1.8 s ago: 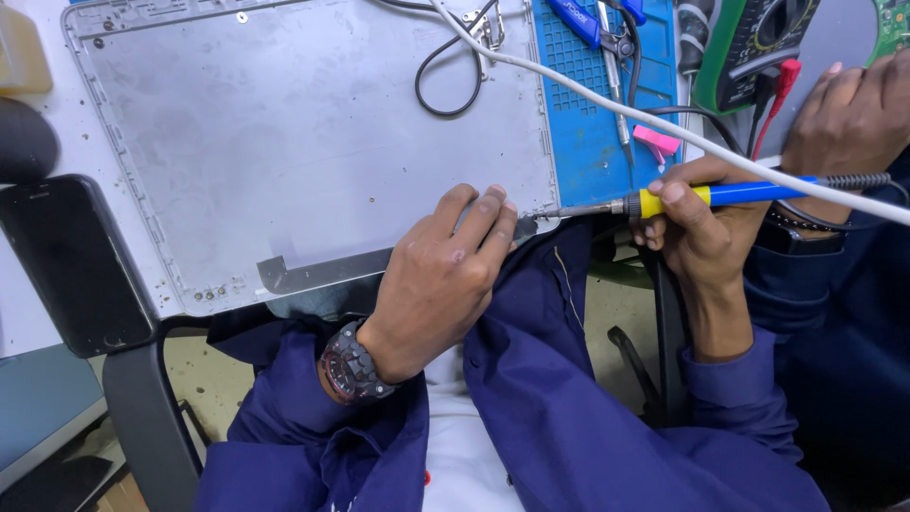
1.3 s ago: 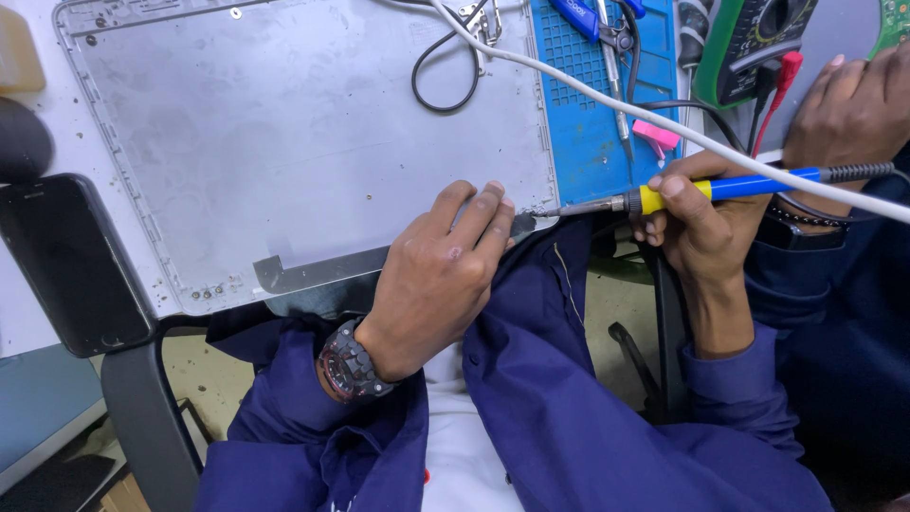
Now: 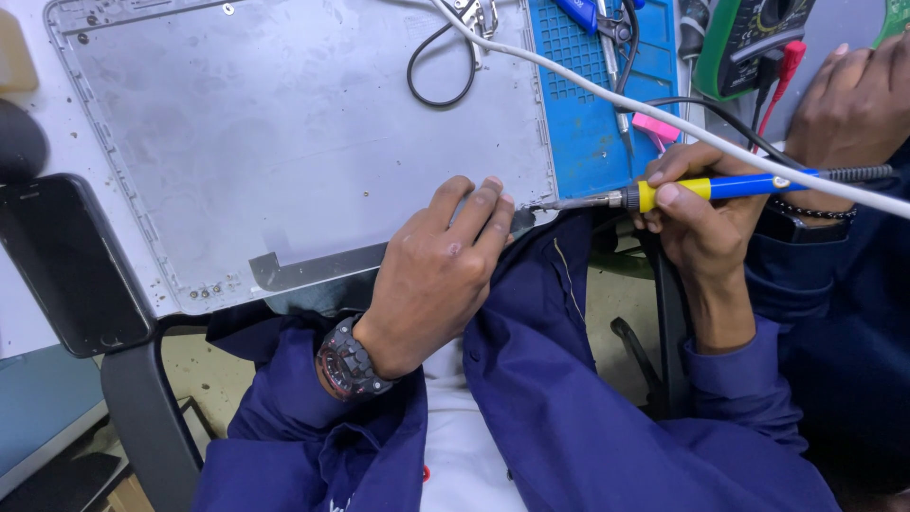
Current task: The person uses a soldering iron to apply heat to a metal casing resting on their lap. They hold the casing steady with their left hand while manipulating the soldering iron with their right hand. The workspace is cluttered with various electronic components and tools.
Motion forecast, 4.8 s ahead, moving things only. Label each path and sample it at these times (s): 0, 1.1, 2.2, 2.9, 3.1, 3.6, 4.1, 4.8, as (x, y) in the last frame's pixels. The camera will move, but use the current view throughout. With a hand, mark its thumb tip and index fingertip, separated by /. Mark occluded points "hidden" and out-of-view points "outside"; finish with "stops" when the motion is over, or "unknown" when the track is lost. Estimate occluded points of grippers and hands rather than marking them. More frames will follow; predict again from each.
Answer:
blue and yellow soldering iron: (697, 189) (696, 188) (692, 177) (693, 151) (682, 147) (678, 150) stops
black tape strip: (370, 259) (364, 270) (329, 253) stops
left hand: (489, 228)/(506, 195) (493, 231)/(495, 213) (455, 202)/(453, 180) (433, 191)/(443, 180) stops
right hand: (660, 189)/(660, 181) (664, 185)/(665, 178) (693, 170)/(683, 163) (671, 134)/(676, 148) (660, 128)/(664, 147) (656, 132)/(662, 148) stops

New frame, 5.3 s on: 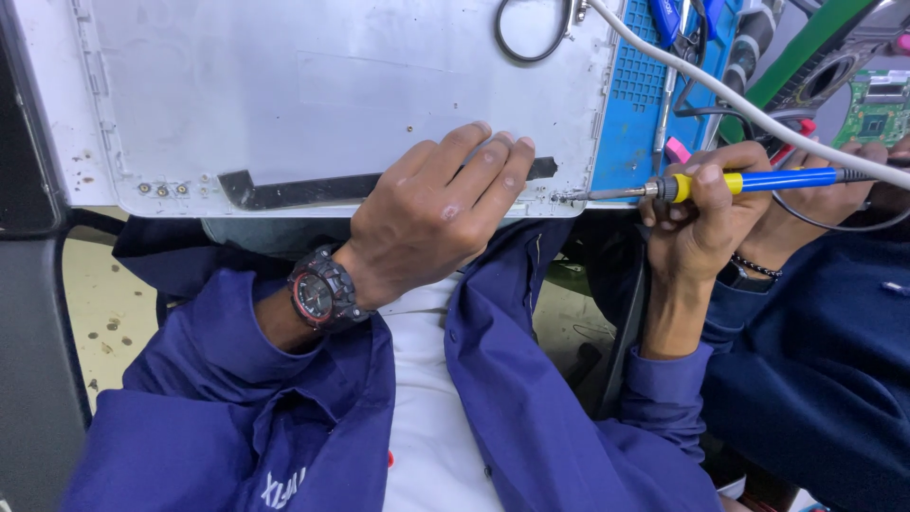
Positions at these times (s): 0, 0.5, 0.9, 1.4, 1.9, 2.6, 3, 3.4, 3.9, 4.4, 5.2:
blue and yellow soldering iron: (719, 183) (724, 183) (719, 185) (724, 186) (723, 186) (721, 186) (726, 183) (722, 183) (725, 181) (745, 168) (729, 160)
right hand: (704, 162)/(701, 179) (714, 164)/(708, 180) (706, 164)/(704, 179) (715, 166)/(708, 180) (713, 166)/(709, 180) (709, 167)/(707, 180) (715, 166)/(713, 179) (712, 163)/(708, 176) (718, 162)/(715, 176) (734, 171)/(731, 155) (718, 144)/(712, 156)

